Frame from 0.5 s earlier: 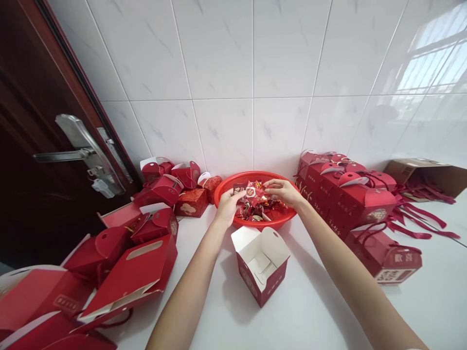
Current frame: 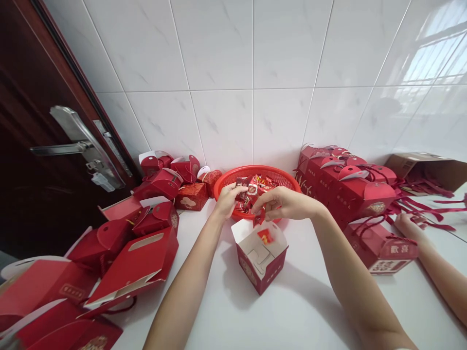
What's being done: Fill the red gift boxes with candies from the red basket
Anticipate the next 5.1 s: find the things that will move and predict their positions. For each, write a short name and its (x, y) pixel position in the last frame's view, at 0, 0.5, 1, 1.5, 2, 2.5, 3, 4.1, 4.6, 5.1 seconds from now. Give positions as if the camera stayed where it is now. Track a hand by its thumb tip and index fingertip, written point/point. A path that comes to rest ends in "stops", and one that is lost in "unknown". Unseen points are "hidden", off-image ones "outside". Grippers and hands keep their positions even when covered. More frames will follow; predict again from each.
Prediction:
small red gift box with white lining: (261, 257) (261, 257) (261, 257) (264, 258) (266, 263) (266, 266) (298, 277) (389, 224) (406, 233) (406, 233)
red gift box with gold emblem: (79, 336) (79, 336) (79, 336) (79, 336) (79, 336) (79, 336) (79, 336) (79, 336) (79, 336) (136, 312)
flat red box with window: (136, 265) (136, 265) (136, 265) (136, 265) (136, 265) (136, 265) (136, 265) (136, 265) (136, 265) (157, 262)
bright red wrapped candies: (263, 222) (265, 234) (264, 263) (264, 263) hidden hidden hidden hidden hidden hidden
dark red wrapped candy: (242, 190) (253, 210) (258, 257) (258, 257) hidden hidden hidden hidden hidden hidden
left hand: (251, 187)/(246, 189) (258, 223)/(252, 222) (261, 235)/(267, 225) (242, 246)/(241, 235) (260, 264)/(254, 253) (257, 260)/(261, 245) (299, 268)/(286, 262) (319, 324)/(323, 304) unknown
right hand: (264, 219)/(253, 216) (277, 206)/(274, 208) (274, 226)/(268, 226) (278, 251)/(283, 227) (277, 243)/(275, 231) (262, 280)/(268, 250) (282, 283)/(292, 257) (388, 201)/(390, 202) (443, 207)/(460, 193) (349, 223)/(349, 218)

